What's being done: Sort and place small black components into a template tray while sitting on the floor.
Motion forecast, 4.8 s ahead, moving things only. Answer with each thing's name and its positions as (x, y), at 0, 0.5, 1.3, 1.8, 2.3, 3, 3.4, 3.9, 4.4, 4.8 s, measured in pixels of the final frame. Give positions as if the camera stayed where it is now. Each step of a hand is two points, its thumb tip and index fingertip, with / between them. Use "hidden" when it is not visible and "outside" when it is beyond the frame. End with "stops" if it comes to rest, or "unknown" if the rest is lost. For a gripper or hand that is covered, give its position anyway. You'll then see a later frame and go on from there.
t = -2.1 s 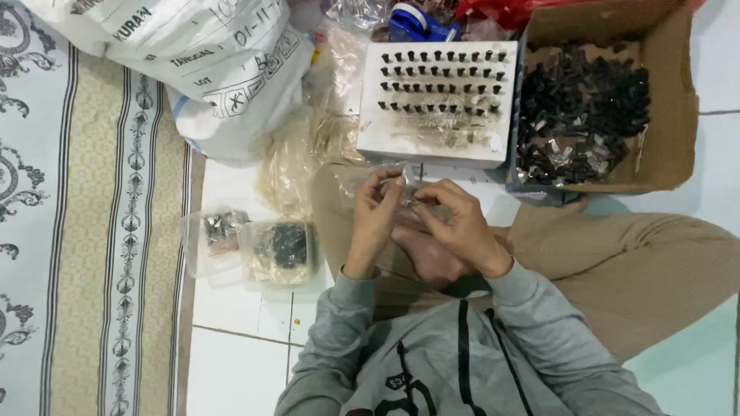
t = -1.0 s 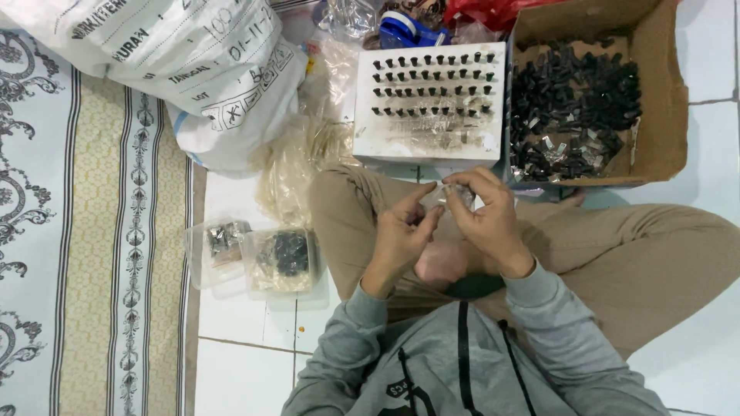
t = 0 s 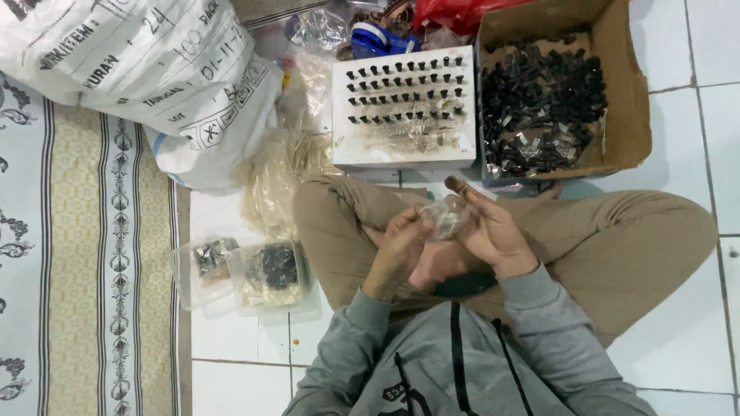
small clear plastic bag: (445, 216) (431, 190) (440, 216) (418, 184) (414, 176) (385, 148) (381, 145) (364, 142) (360, 139) (357, 141)
small black component: (459, 111) (459, 111) (459, 111) (459, 111) (459, 111) (447, 107) (387, 150) (357, 149) hidden hidden
small black component: (446, 113) (446, 113) (446, 113) (446, 113) (446, 113) (446, 113) (446, 113) (446, 113) (430, 113) (383, 143)
left hand: (434, 221)/(429, 220) (424, 214)/(421, 208) (425, 206)/(433, 206) (412, 201)/(401, 193) (399, 184)/(399, 181) (378, 157)/(376, 149) (378, 149)/(380, 143) (347, 149)/(346, 136) (349, 145)/(349, 134) (350, 141)/(351, 130)
right hand: (466, 197)/(444, 178) (453, 197)/(465, 181) (451, 200)/(436, 185) (442, 183)/(450, 155) (437, 185)/(438, 150) (446, 112)/(439, 104) (386, 151)/(378, 144) (422, 123)/(421, 105) (411, 111)/(407, 104) (359, 145)/(349, 134)

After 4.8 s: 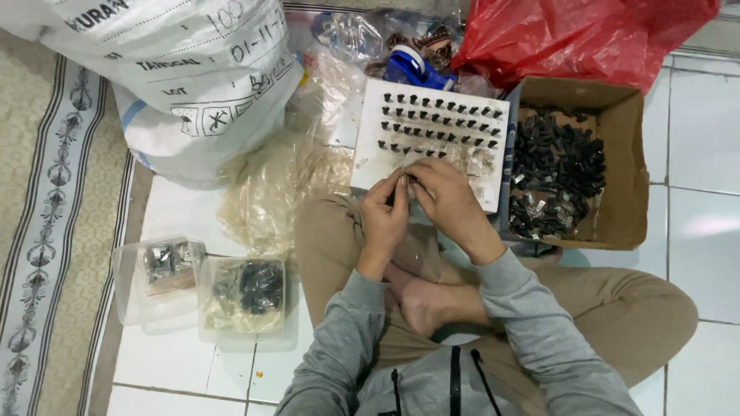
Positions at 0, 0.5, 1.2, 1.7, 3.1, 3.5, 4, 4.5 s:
small clear plastic bag: (409, 179) (398, 175) (398, 173) (387, 170) (385, 166) (373, 160) (388, 160) (423, 163)
small black component: (412, 178) (390, 175) hidden hidden hidden hidden hidden hidden
small black component: (442, 154) (442, 154) (412, 167) hidden hidden hidden hidden hidden
left hand: (403, 178)/(404, 166) (375, 175)/(377, 162) (386, 169)/(388, 157) (368, 172)/(368, 162) (363, 166)/(362, 152) (354, 168)/(350, 155) (373, 161)/(371, 146) (409, 163)/(411, 150)
right hand: (410, 183)/(402, 170) (449, 164)/(450, 152) (406, 168)/(404, 158) (424, 162)/(423, 145) (403, 150)/(399, 145) (393, 152)/(386, 131) (402, 142)/(404, 132) (434, 161)/(426, 149)

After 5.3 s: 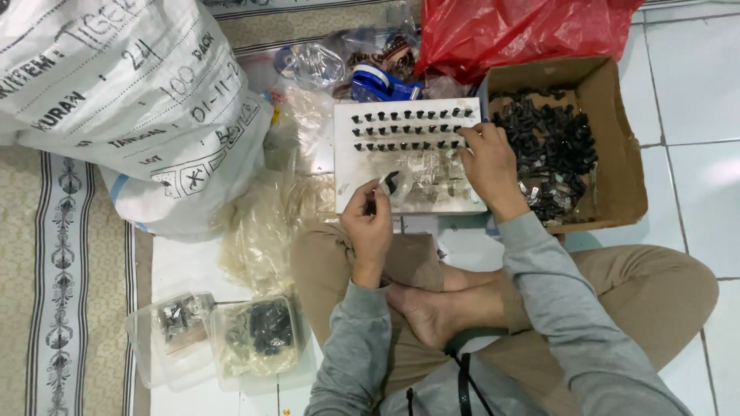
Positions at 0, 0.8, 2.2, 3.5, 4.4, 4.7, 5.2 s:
small clear plastic bag: (400, 184) (406, 187) (399, 175) (398, 185) (388, 185) (376, 181) (382, 180)
left hand: (377, 191)/(382, 184) (393, 188)/(398, 180) (382, 187)/(384, 175) (380, 184)/(385, 184) (374, 179)/(379, 178) (350, 181)/(353, 178) (364, 181)/(368, 178)
right hand: (463, 152)/(460, 133) (413, 193)/(410, 186) (452, 130)/(451, 122) (438, 154)/(436, 139) (393, 180)/(390, 171) (429, 164)/(427, 157) (405, 151)/(403, 139)

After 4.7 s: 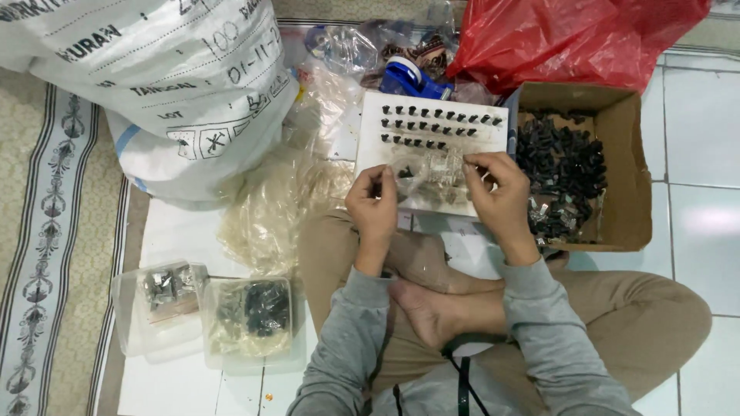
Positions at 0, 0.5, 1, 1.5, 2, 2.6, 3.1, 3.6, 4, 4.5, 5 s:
small clear plastic bag: (412, 176) (418, 176) (409, 177) (408, 171) (397, 169) (390, 171) (379, 170) (379, 169) (384, 180) (413, 173) (413, 171)
left hand: (385, 171)/(388, 168) (399, 173)/(403, 171) (387, 166)/(390, 164) (389, 168)/(392, 166) (376, 168)/(378, 165) (371, 165)/(374, 162) (356, 170)/(357, 168) (356, 167)/(359, 164) (369, 173)/(374, 171) (389, 170)/(392, 169) (394, 164)/(399, 161)
right hand: (466, 167)/(466, 159) (436, 151)/(436, 139) (420, 168)/(422, 158) (434, 158)/(433, 147) (411, 147)/(409, 141) (395, 164)/(387, 155) (401, 150)/(396, 135) (395, 137)/(397, 132) (388, 180)/(379, 173) (483, 152)/(485, 141) (467, 136)/(463, 129)

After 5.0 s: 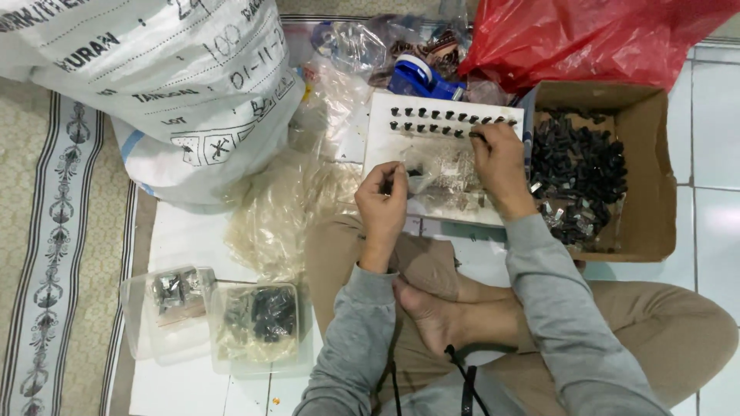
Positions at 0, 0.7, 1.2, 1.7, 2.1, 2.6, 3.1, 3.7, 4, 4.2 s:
small clear plastic bag: (417, 176) (418, 169) (415, 175) (410, 174) (409, 169) (398, 173) (400, 170) stops
left hand: (399, 168)/(403, 166) (397, 167)/(400, 163) (392, 168)/(397, 166) (390, 163)/(394, 162) (395, 164)/(398, 161) (371, 165)/(374, 164) (386, 164)/(386, 163) (379, 168)/(380, 163) stops
right hand: (475, 137)/(472, 129) (456, 159)/(456, 150) (452, 139)/(451, 125) (425, 160)/(427, 150) (419, 166)/(417, 153) (440, 143)/(441, 127) (410, 163)/(414, 152) (430, 135)/(430, 121) (423, 131)/(423, 122) (411, 145)/(413, 134)

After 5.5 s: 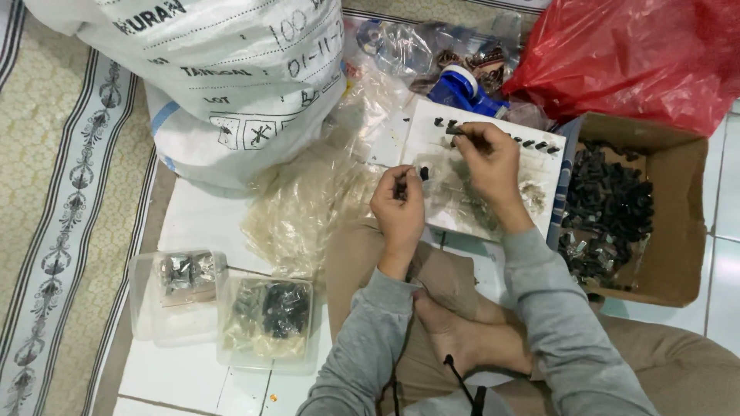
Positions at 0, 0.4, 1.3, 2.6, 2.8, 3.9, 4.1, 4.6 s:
small clear plastic bag: (431, 176) (430, 182) (448, 196) (551, 255) (570, 267) (600, 295) (600, 304) (589, 322)
left hand: (410, 174)/(414, 173) (410, 173)/(415, 172) (433, 187)/(439, 187) (558, 254)/(549, 246) (575, 264)/(565, 260) (585, 293)/(585, 284) (591, 295)/(600, 284) (572, 303)/(568, 286)
right hand: (454, 139)/(457, 132) (435, 177)/(433, 171) (458, 186)/(449, 182) (547, 264)/(548, 259) (580, 261)/(575, 260) (626, 291)/(627, 285) (609, 300)/(610, 285) (633, 334)/(606, 320)

